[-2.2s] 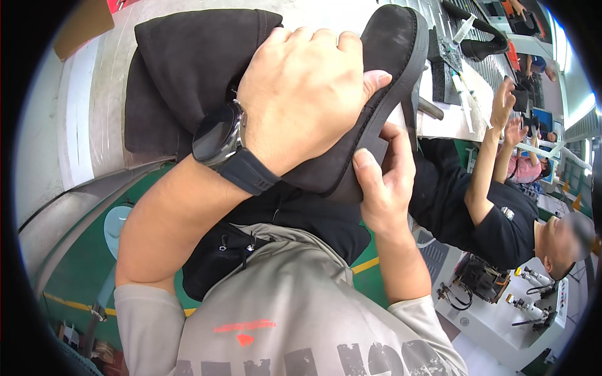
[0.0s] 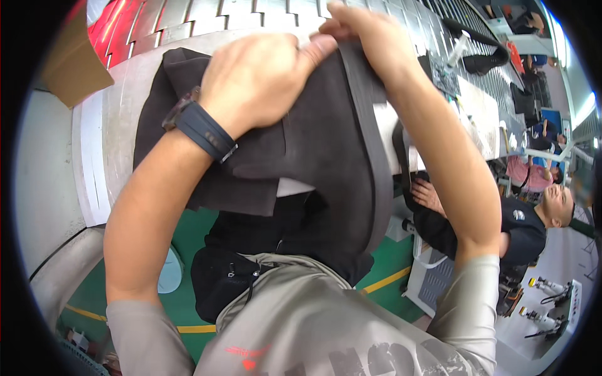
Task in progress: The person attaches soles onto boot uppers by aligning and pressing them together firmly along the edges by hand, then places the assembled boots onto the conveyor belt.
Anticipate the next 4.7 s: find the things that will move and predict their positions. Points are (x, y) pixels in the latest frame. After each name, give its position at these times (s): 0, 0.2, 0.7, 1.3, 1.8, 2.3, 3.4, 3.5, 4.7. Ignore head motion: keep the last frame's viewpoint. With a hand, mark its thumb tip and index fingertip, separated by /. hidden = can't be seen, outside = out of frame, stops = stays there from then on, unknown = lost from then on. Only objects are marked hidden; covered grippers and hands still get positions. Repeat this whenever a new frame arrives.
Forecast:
dark suede boot with sole attached: (306, 136) (294, 133) (312, 156) (300, 135) (297, 122) (280, 143) (449, 298) (401, 229) (341, 219)
left hand: (329, 44)/(284, 61) (314, 35)/(271, 45) (346, 170)/(400, 130) (346, 167)/(371, 132) (357, 172)/(374, 145) (281, 211)/(290, 175) (220, 182)/(343, 99) (425, 305)/(400, 246) (300, 177)/(305, 107)
right hand: (340, 6)/(324, 26) (380, 22)/(353, 31) (392, 219)/(397, 165) (430, 159)/(390, 138) (385, 145)/(384, 136) (343, 55)/(339, 44) (363, 308)/(429, 251) (315, 280)/(329, 240) (285, 266)/(286, 231)

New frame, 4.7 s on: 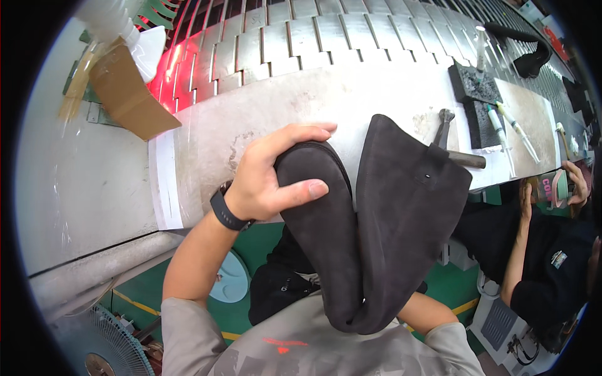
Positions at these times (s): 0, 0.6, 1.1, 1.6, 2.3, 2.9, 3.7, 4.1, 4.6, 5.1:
dark suede boot with sole attached: (367, 235) (363, 244) (348, 220) outside outside stops
left hand: (321, 193)/(324, 132) (326, 170)/(334, 140) (198, 132)/(224, 114) (281, 192)/(269, 198) (267, 184)/(260, 188) (252, 175)/(249, 180) (245, 181)/(241, 185) (235, 187)/(234, 189) (258, 184)/(255, 191) (265, 185)/(260, 191)
right hand: (325, 281)/(329, 248) (326, 284)/(329, 253) (354, 280)/(353, 232) (337, 5)/outside (340, 230)/(344, 248) (338, 220)/(342, 239) (336, 219)/(336, 239) (319, 230)/(323, 246) (309, 227)/(316, 237) (326, 233)/(336, 235)

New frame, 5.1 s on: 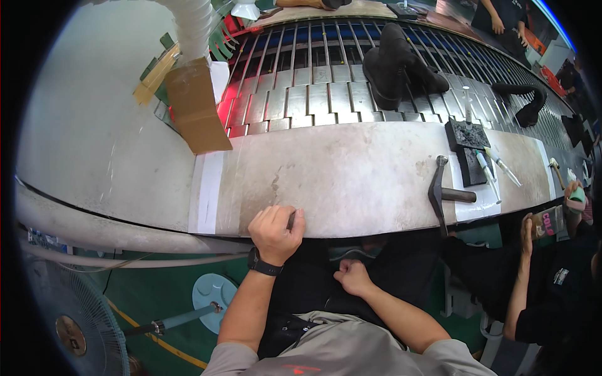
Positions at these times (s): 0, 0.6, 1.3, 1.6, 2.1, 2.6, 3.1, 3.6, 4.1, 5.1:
left hand: (298, 208)/(293, 213) (293, 211)/(290, 214) (295, 211)/(290, 214) (293, 211)/(289, 213) (290, 214)/(285, 217) (285, 208)/(281, 212) (281, 209)/(278, 212) (281, 210)/(278, 214) (284, 214)/(280, 218) (285, 217)/(278, 221)
right hand: (337, 270)/(346, 273) (331, 272)/(340, 273) (327, 271)/(336, 272) (326, 269)/(334, 271) (324, 273)/(331, 273) (322, 271)/(328, 270) (319, 273)/(325, 271) (320, 272)/(327, 271) (321, 273)/(326, 270) (321, 268)/(325, 265)

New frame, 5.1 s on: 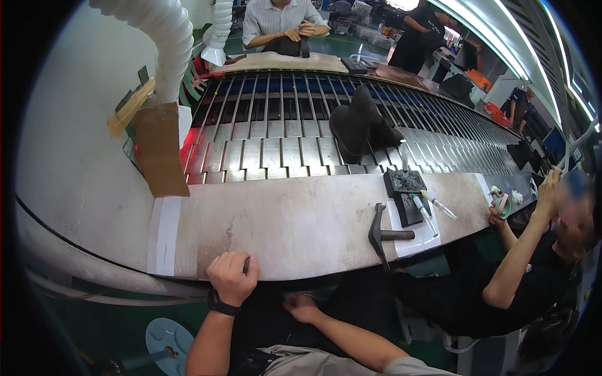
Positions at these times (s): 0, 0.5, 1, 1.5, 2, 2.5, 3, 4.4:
left hand: (252, 253)/(247, 256) (250, 252)/(245, 255) (243, 252)/(240, 256) (238, 255)/(235, 259) (240, 253)/(237, 255) (239, 253)/(236, 257) (238, 254)/(235, 258) (224, 253)/(220, 257)
right hand: (283, 300)/(286, 298) (284, 304)/(287, 302) (289, 309)/(288, 307) (285, 311)/(284, 308) (286, 308)/(284, 304) (280, 302)/(278, 299) (279, 304)/(278, 301) (268, 305)/(268, 306)

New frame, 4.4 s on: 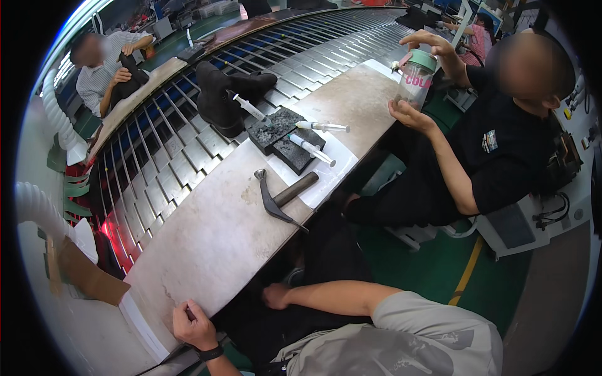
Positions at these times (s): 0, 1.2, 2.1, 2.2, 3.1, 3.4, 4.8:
black rubber sole: hidden (106, 253) (109, 205) (121, 193) (183, 232) stops
dark suede zippered boot upper: hidden hidden (94, 183) (94, 183) (94, 183) (97, 173) (199, 271)
left hand: (188, 299)/(189, 304) (181, 283)/(173, 280) (113, 226)/(108, 223) (123, 212)/(119, 206) (143, 184)/(129, 187) (104, 177)/(94, 192) (246, 281)/(241, 267)
right hand: (267, 301)/(269, 300) (272, 294)/(268, 289) (268, 279)/(261, 275) (271, 275)/(265, 271) (271, 204)/(267, 192) (276, 210)/(271, 200) (247, 242)/(239, 238)

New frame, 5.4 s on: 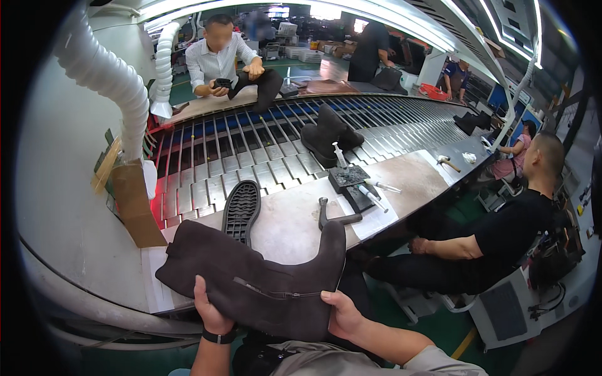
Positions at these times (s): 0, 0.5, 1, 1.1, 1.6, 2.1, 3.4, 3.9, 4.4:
black rubber sole: (241, 214) (241, 214) (241, 214) (241, 214) (241, 214) (227, 230) (251, 290) (241, 284) (254, 277)
dark suede zippered boot upper: (263, 282) (353, 247) (335, 281) (336, 279) (341, 264) (338, 276) (334, 286) (326, 286) (283, 304)
left hand: (192, 277)/(214, 256) (390, 315)/(377, 285) (325, 268)/(311, 237) (332, 285)/(317, 242) (337, 291)/(329, 253) (248, 180)/(238, 170) (203, 252)/(235, 243) (202, 290)/(228, 237) (241, 324)/(261, 246)
right hand: (322, 286)/(300, 281) (317, 279)/(299, 283) (334, 285)/(320, 290) (333, 287)/(330, 279) (330, 292)/(331, 268) (329, 278)/(313, 285) (336, 276)/(313, 294) (347, 269)/(314, 293) (292, 311)/(304, 285)

